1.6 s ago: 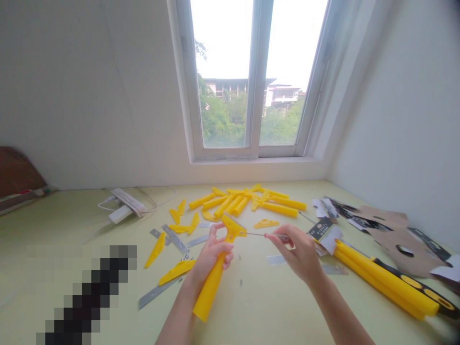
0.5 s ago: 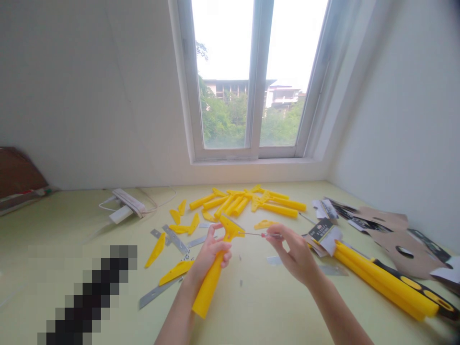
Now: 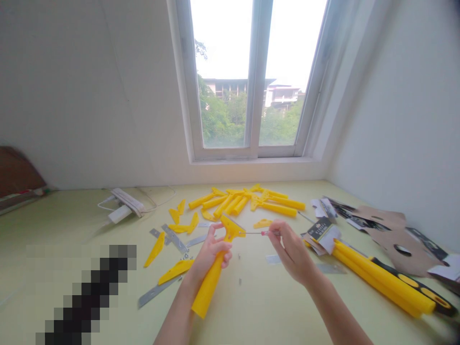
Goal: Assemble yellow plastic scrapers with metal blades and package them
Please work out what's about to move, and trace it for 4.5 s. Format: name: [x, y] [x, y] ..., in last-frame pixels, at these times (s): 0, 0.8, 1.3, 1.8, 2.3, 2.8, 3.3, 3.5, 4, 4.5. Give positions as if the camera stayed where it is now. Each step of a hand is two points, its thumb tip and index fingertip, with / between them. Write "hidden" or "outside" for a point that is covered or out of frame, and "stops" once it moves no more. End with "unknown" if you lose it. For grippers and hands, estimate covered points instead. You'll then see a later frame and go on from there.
right hand: [272, 233]/[270, 235] [269, 235]/[273, 239] [270, 235]/[271, 238] [270, 236]/[269, 238] [269, 236]/[268, 237] [269, 233]/[268, 234] [265, 239]/[268, 241] [266, 237]/[275, 245] [266, 238]/[268, 240] [267, 238]/[273, 247]

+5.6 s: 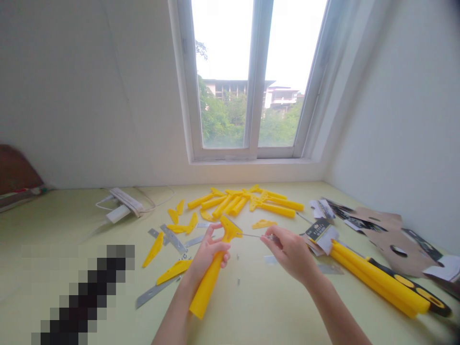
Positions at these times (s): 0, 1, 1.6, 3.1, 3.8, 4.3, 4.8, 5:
yellow plastic scraper: [215, 266] [211, 263] [213, 262] [231, 279] [230, 280] [231, 280] [222, 269] [218, 264]
small metal screw: [237, 258] [237, 258] [238, 255] [247, 236] [247, 237] [245, 238] hidden hidden
left hand: [232, 244]/[225, 228] [226, 236]/[219, 222] [227, 238]/[219, 222] [249, 259]/[243, 240] [249, 261]/[243, 242] [249, 260]/[244, 239] [237, 245]/[228, 227] [231, 240]/[220, 224]
right hand: [264, 238]/[268, 241] [255, 244]/[251, 242] [242, 250]/[240, 257] [249, 235]/[249, 240] [250, 236]/[251, 241] [248, 236]/[253, 242] [261, 237]/[260, 234] [266, 242]/[267, 243]

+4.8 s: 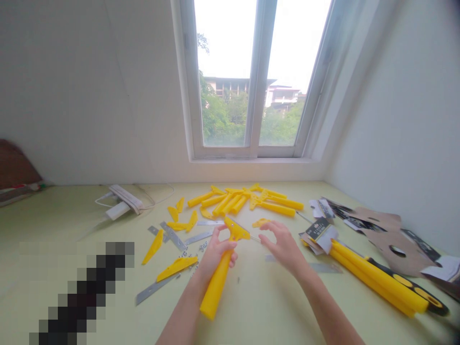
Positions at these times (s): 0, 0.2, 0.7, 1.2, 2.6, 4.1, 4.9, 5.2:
small screwdriver with clear and red handle: [264, 243] [262, 241] [257, 226] [256, 229] stops
right hand: [261, 235]/[260, 232] [267, 241]/[268, 242] [267, 231]/[260, 229] [264, 233]/[257, 232] [264, 232]/[266, 234] [269, 230]/[267, 231] [264, 233]/[264, 233] [264, 232]/[268, 237]

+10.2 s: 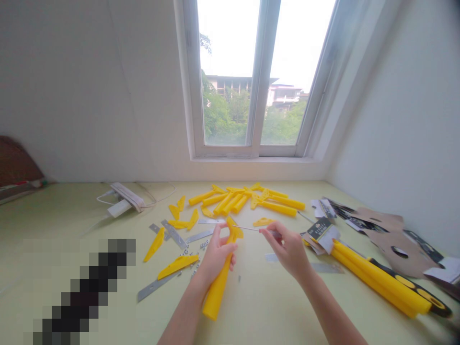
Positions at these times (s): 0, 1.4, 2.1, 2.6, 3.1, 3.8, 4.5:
yellow plastic scraper: [224, 266] [224, 263] [223, 255] [223, 260] [220, 259] [218, 238] [224, 237]
small screwdriver with clear and red handle: [260, 230] [267, 232] [263, 237] [268, 237] [268, 237] [268, 237] hidden
black and white cardboard packaging sleeve: [323, 207] [323, 207] [323, 207] [323, 207] [326, 209] [284, 293] [246, 255]
left hand: [238, 244]/[231, 227] [237, 235]/[232, 222] [235, 235]/[233, 221] [230, 228]/[222, 217] [222, 227]/[223, 221] [206, 223]/[204, 216] [216, 223]/[216, 219]
right hand: [265, 232]/[268, 237] [270, 232]/[265, 233] [268, 238]/[263, 237] [310, 214]/[305, 211] [333, 213]/[334, 213] [288, 265]/[281, 259] [256, 235]/[256, 231]

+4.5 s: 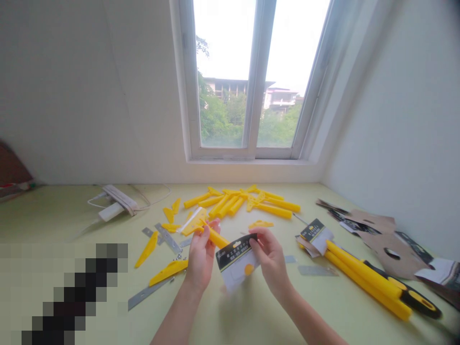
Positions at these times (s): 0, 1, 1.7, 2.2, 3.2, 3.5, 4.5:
yellow plastic scraper: [218, 241] [264, 282] [263, 287] [267, 289] [240, 251] [238, 252] [258, 274]
black and white cardboard packaging sleeve: [238, 261] [250, 247] [246, 265] [248, 263] [217, 229] [216, 231] [237, 239]
left hand: [211, 226]/[210, 222] [238, 239]/[242, 230] [236, 244]/[241, 253] [239, 241]/[241, 242] [212, 228]/[210, 221] [207, 226]/[206, 221] [230, 232]/[236, 229]
right hand: [251, 238]/[251, 234] [269, 236]/[268, 230] [251, 235]/[250, 226] [251, 235]/[249, 235] [237, 258]/[237, 240] [245, 265]/[241, 263] [254, 232]/[251, 233]

